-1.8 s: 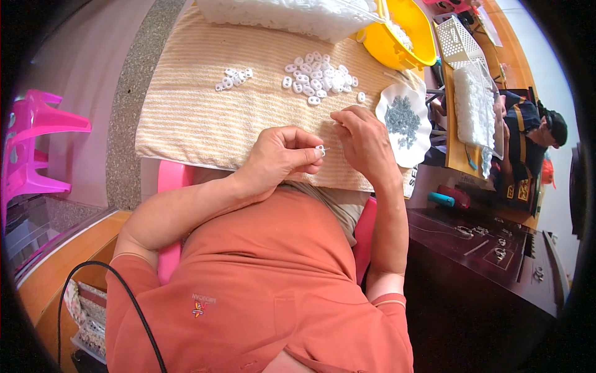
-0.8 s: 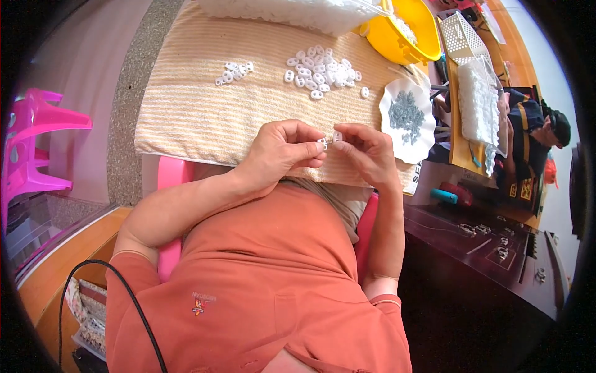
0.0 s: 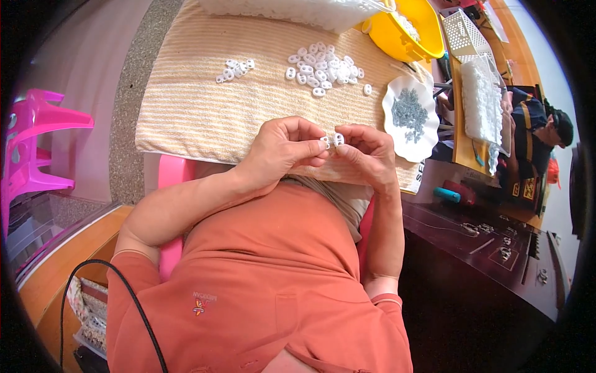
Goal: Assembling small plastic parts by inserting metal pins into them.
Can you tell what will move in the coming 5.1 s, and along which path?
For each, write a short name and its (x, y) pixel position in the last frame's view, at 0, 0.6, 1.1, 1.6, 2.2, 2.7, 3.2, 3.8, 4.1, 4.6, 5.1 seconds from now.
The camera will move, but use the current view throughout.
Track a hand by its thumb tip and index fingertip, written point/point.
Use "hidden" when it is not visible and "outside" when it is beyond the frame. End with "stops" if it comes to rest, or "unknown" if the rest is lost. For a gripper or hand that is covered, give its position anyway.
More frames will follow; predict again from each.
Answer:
white oval plastic shell: (339, 140) (337, 141) (333, 142) (333, 143) (332, 143) (331, 144) (333, 141) (335, 148) (333, 147) (349, 136) (435, 40)

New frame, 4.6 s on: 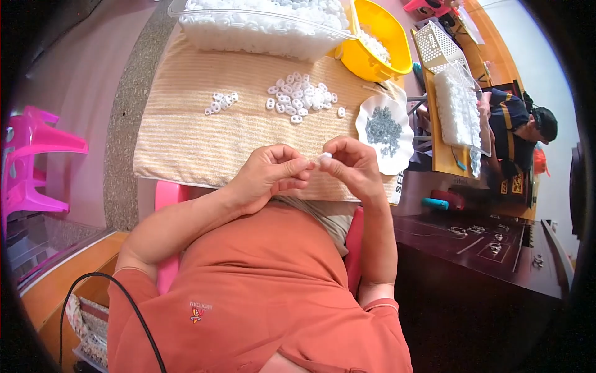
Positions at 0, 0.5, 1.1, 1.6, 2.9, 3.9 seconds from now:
white oval plastic shell: (326, 157) (402, 57) hidden hidden hidden hidden
right hand: (324, 161)/(326, 155) (407, 62)/(406, 60) (393, 133)/(395, 128) (388, 158)/(390, 156) (387, 152)/(388, 147) (313, 173)/(314, 168)

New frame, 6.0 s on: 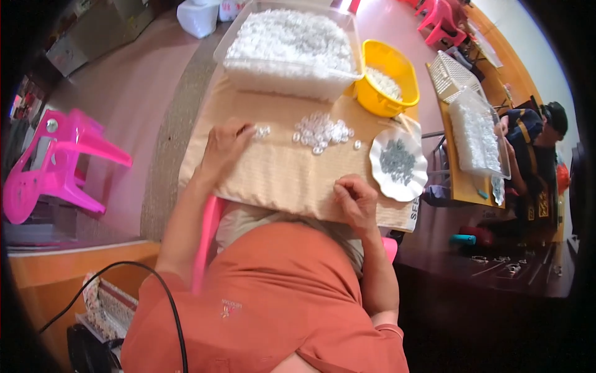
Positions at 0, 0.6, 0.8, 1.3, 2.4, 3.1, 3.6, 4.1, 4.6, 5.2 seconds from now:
small white plastic insert: hidden hidden hidden hidden hidden (306, 169) (320, 184) stops
left hand: (253, 132)/(250, 128) (250, 130)/(248, 124) (248, 133)/(246, 129) (251, 141)/(248, 135) (251, 143)/(249, 138) (302, 168)/(304, 166) (315, 184)/(319, 181) stops
right hand: (338, 188)/(339, 187) (338, 189)/(340, 188) (339, 189)/(339, 189) (340, 189)/(340, 189) (341, 188)/(341, 188) (341, 182)/(339, 181) (327, 186)/(325, 185) stops

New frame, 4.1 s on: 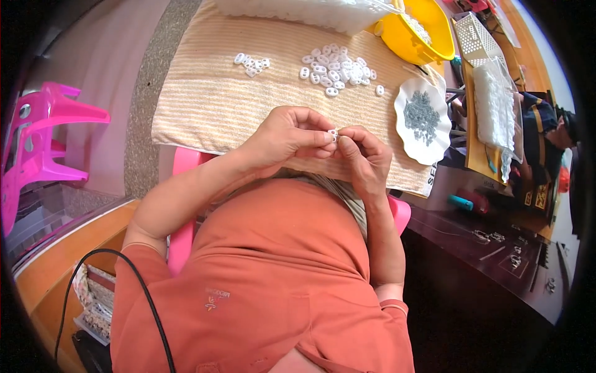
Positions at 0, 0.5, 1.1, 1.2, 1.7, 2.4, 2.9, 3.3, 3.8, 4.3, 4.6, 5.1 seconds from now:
white oval plastic shell: (332, 91) (332, 91) (332, 91) (332, 91) (332, 91) (332, 91) (335, 101) (337, 103) (340, 105) (342, 108) (347, 110) (347, 121)
right hand: (343, 139)/(339, 136) (341, 139)/(337, 139) (340, 137)/(336, 140) (340, 137)/(336, 140) (339, 138)/(336, 141) (351, 122)/(347, 114) (337, 106)/(338, 99) (339, 111)/(341, 107) (345, 108)/(344, 105) (346, 113)/(340, 103) (350, 117)/(349, 105) (347, 129)/(345, 112)

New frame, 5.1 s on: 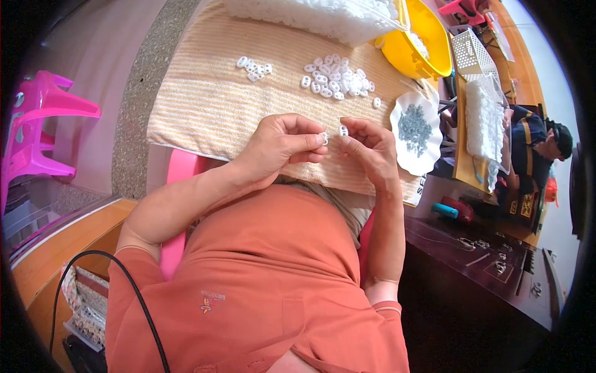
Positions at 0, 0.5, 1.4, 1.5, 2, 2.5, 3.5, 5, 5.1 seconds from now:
white oval plastic shell: (344, 131) (342, 127) (342, 129) (343, 130) (343, 136) (339, 139) (334, 140) stops
right hand: (343, 138)/(342, 121) (343, 136)/(341, 118) (351, 136)/(346, 124) (350, 136)/(345, 124) (343, 146)/(341, 128) (339, 149)/(337, 129) (335, 150)/(332, 130) (333, 155)/(329, 134) (334, 156)/(329, 135)

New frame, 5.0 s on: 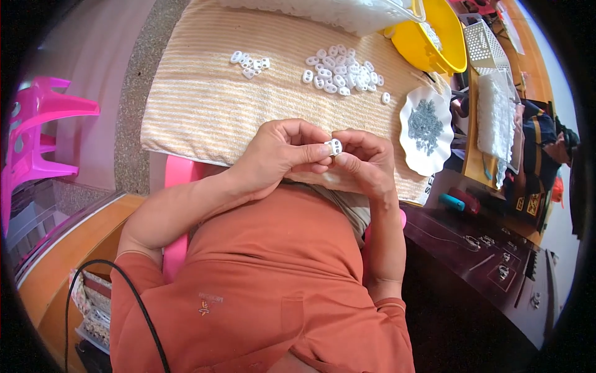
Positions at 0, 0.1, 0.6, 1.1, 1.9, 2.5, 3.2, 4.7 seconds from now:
left hand: (325, 147)/(329, 142) (325, 147)/(329, 142) (327, 149)/(326, 148) (328, 154)/(326, 153) (327, 148)/(327, 148) (324, 145)/(325, 144) (256, 77)/(255, 62) (253, 66)/(250, 62)
right hand: (338, 157)/(334, 135) (339, 159)/(334, 136) (337, 165)/(334, 141) (334, 171)/(332, 147) (341, 158)/(344, 146) (459, 60)/(465, 48) (396, 116)/(398, 106) (416, 148)/(420, 137)

